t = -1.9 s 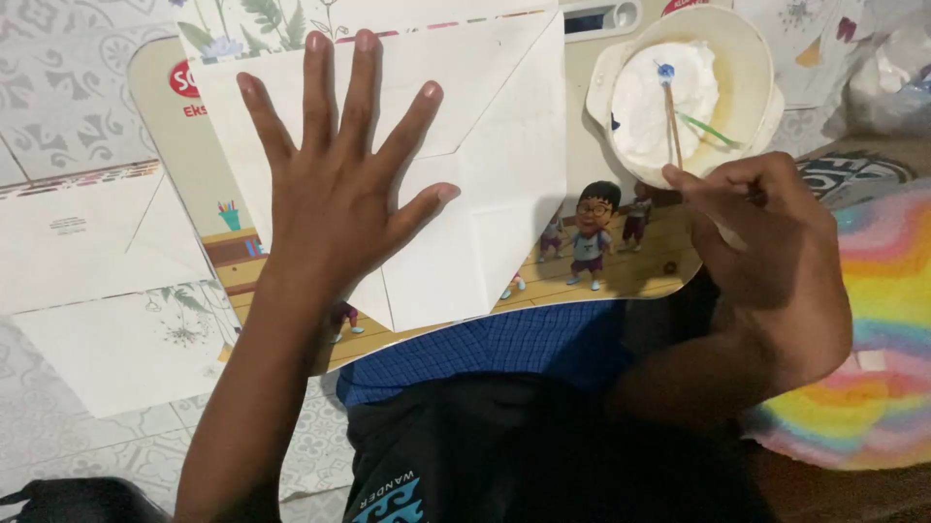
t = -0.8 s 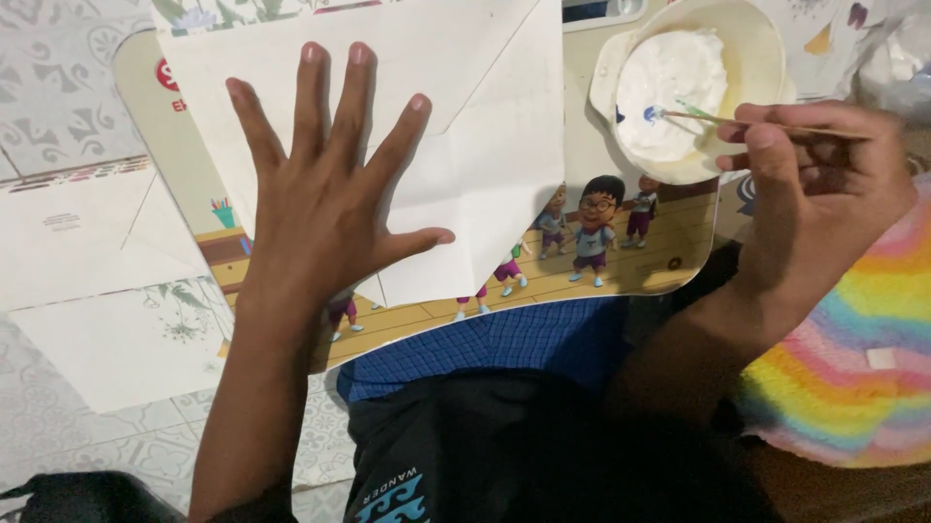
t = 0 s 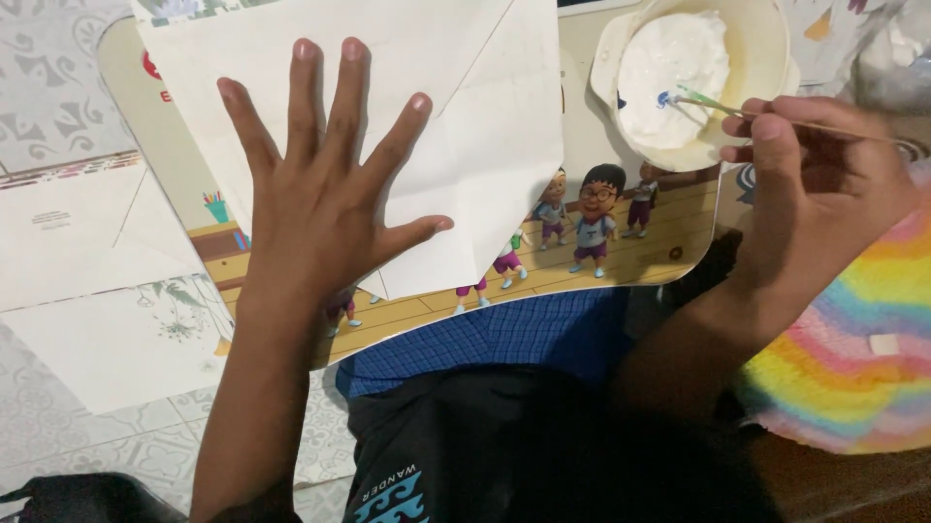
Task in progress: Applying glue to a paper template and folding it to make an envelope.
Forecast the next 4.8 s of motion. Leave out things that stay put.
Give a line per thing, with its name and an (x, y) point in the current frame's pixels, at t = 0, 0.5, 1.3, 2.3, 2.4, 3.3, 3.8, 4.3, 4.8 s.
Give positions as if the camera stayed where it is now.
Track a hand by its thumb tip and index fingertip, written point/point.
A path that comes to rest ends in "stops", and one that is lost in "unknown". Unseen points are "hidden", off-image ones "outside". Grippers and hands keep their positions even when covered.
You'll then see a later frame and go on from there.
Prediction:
thin wooden brush with blue tip: (771, 119) (757, 120) (705, 181) (574, 300) (545, 311) (503, 344) (488, 341) stops
white paper envelope template: (375, 113) (378, 114) (393, 131) (406, 137) (408, 134) (420, 140) stops
left hand: (464, 221)/(430, 90) (465, 220)/(429, 96) (456, 228)/(428, 102) (421, 171)/(399, 97) (435, 167)/(406, 93) (448, 167)/(422, 99) stops
right hand: (763, 111)/(785, 101) (753, 115)/(776, 102) (706, 269)/(745, 188) (555, 299)/(557, 282) (527, 317)/(540, 300) (484, 327)/(498, 321) (467, 319)/(478, 322) stops

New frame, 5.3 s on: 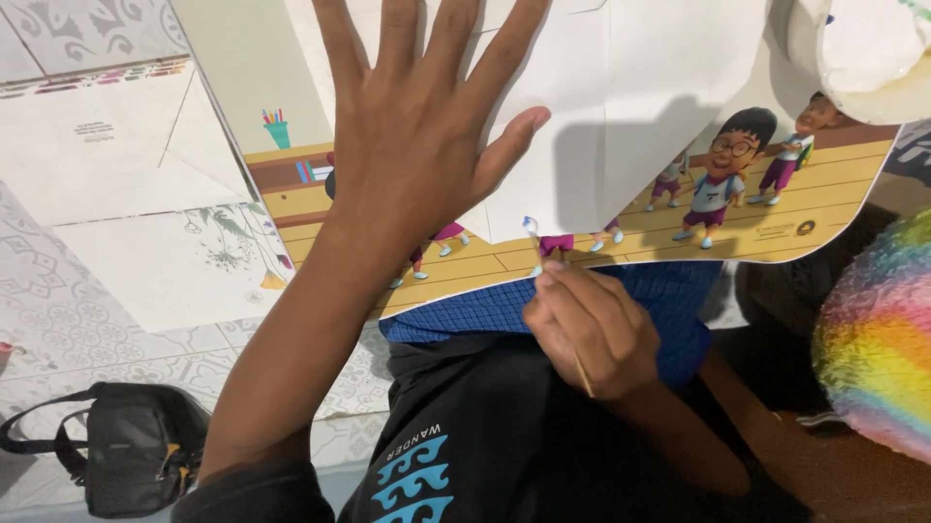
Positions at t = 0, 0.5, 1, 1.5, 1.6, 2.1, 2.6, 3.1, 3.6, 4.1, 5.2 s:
thin wooden brush with blue tip: (560, 308) (561, 305) (573, 303) (591, 290) (598, 287) (604, 294) (583, 300) (615, 296) (587, 302) (606, 299) (598, 315)
right hand: (552, 280)/(553, 285) (548, 277)/(553, 275) (555, 278)/(560, 278) (567, 263)/(583, 258) (575, 257)/(595, 245) (593, 259)/(602, 257) (571, 270)/(581, 264) (603, 261)/(615, 261) (583, 263)/(589, 266) (603, 262)/(614, 264) (588, 280)/(597, 280)

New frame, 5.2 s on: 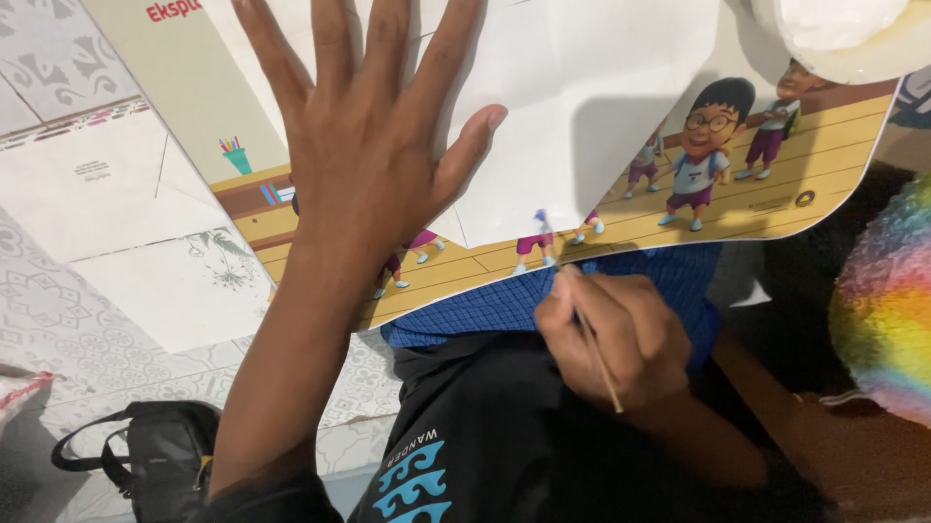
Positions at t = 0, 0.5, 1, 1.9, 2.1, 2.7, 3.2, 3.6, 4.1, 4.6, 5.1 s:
thin wooden brush with blue tip: (579, 312) (538, 315) (555, 295) (552, 290) (594, 295) (604, 284) (591, 307) (558, 319) (556, 300) (566, 301) (512, 314)
right hand: (567, 276)/(574, 276) (521, 281)/(522, 278) (519, 278)/(532, 264) (526, 269)/(534, 264) (561, 270)/(563, 281) (577, 253)/(573, 264) (581, 273)/(593, 275) (550, 282)/(554, 287) (562, 259)/(561, 265) (567, 261)/(569, 272) (514, 274)/(510, 276)

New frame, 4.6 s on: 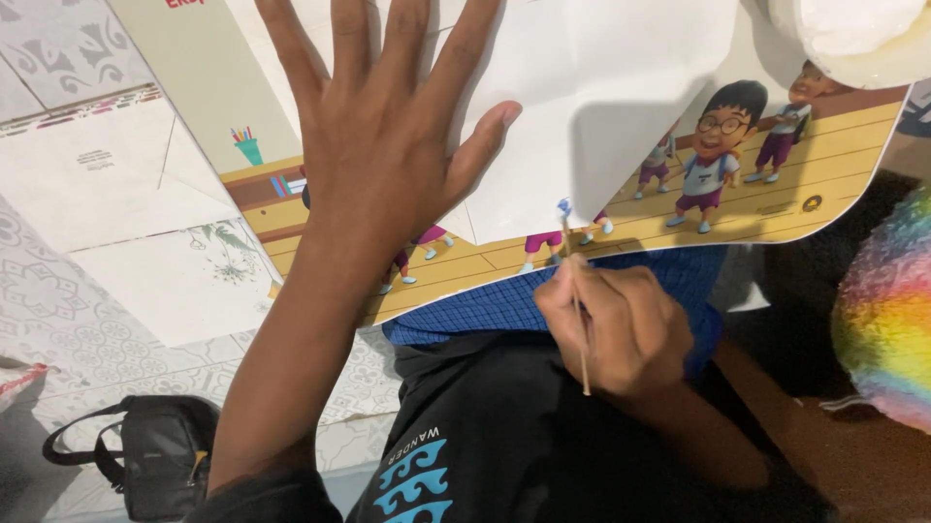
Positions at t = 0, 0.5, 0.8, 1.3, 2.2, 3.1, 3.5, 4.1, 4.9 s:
thin wooden brush with blue tip: (576, 299) (522, 311) (552, 300) (534, 325) (577, 287) (538, 302) (771, 222) outside outside
white paper envelope template: (490, 35) (487, 38) (487, 42) (479, 50) (480, 49) (484, 43) (476, 43) (473, 20) (470, 8)
left hand: (518, 85)/outside (513, 86)/outside (516, 90)/outside (511, 94)/outside (513, 94)/outside (516, 92)/outside (513, 97)/outside (502, 99)/(488, 13) (480, 103)/(469, 10)
right hand: (577, 259)/(579, 271) (525, 271)/(521, 273) (553, 258)/(552, 267) (519, 292)/(522, 294) (549, 258)/(562, 265) (540, 268)/(537, 268) (866, 303)/(774, 286) outside (912, 10)/(921, 26)

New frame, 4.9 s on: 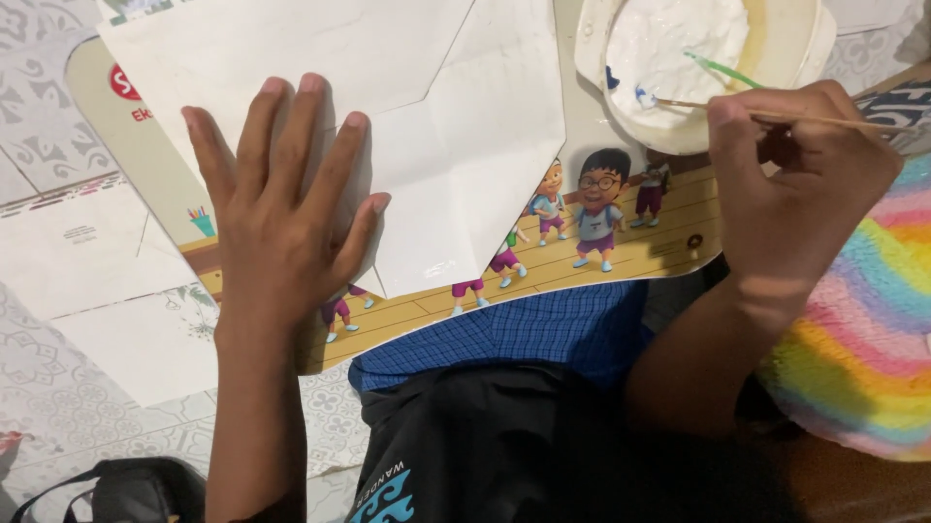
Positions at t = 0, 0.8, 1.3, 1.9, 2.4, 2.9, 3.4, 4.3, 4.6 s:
thin wooden brush with blue tip: (771, 115) (675, 199) (598, 256) (578, 264) (577, 263) (576, 251) (582, 262) (551, 297) (544, 286)
right hand: (716, 92)/(724, 105) (681, 205)/(666, 206) (563, 246)/(565, 249) (548, 243)/(553, 260) (548, 246)/(546, 256) (551, 235)/(552, 253) (552, 240)/(559, 256) (533, 265)/(538, 264) (530, 260)/(535, 258)

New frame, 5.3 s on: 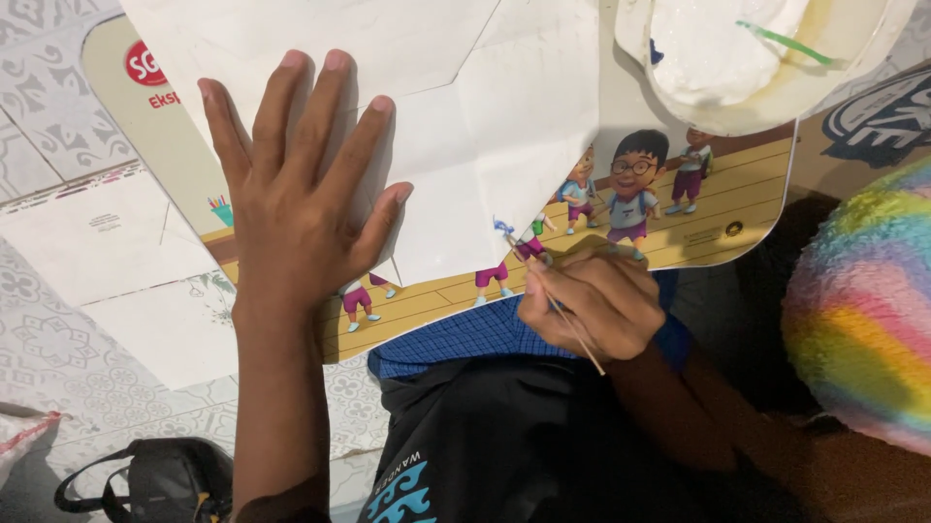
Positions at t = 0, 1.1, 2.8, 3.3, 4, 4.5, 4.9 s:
thin wooden brush with blue tip: (553, 298) (579, 265) (777, 208) (806, 133) (721, 261) (646, 249) (620, 257)
white paper envelope template: (391, 96) (388, 95) (383, 100) (378, 111) (383, 114) stops
left hand: (414, 168)/(392, 97) (412, 172)/(391, 100) (408, 180)/(387, 107) (402, 187)/(381, 115) (409, 189)/(387, 124) stops
right hand: (538, 259)/(540, 266) (568, 234)/(572, 230) (726, 261)/(735, 267) (771, 103)/(767, 116) (695, 298)/(723, 270) (617, 230)/(627, 240) (598, 229)/(609, 240)

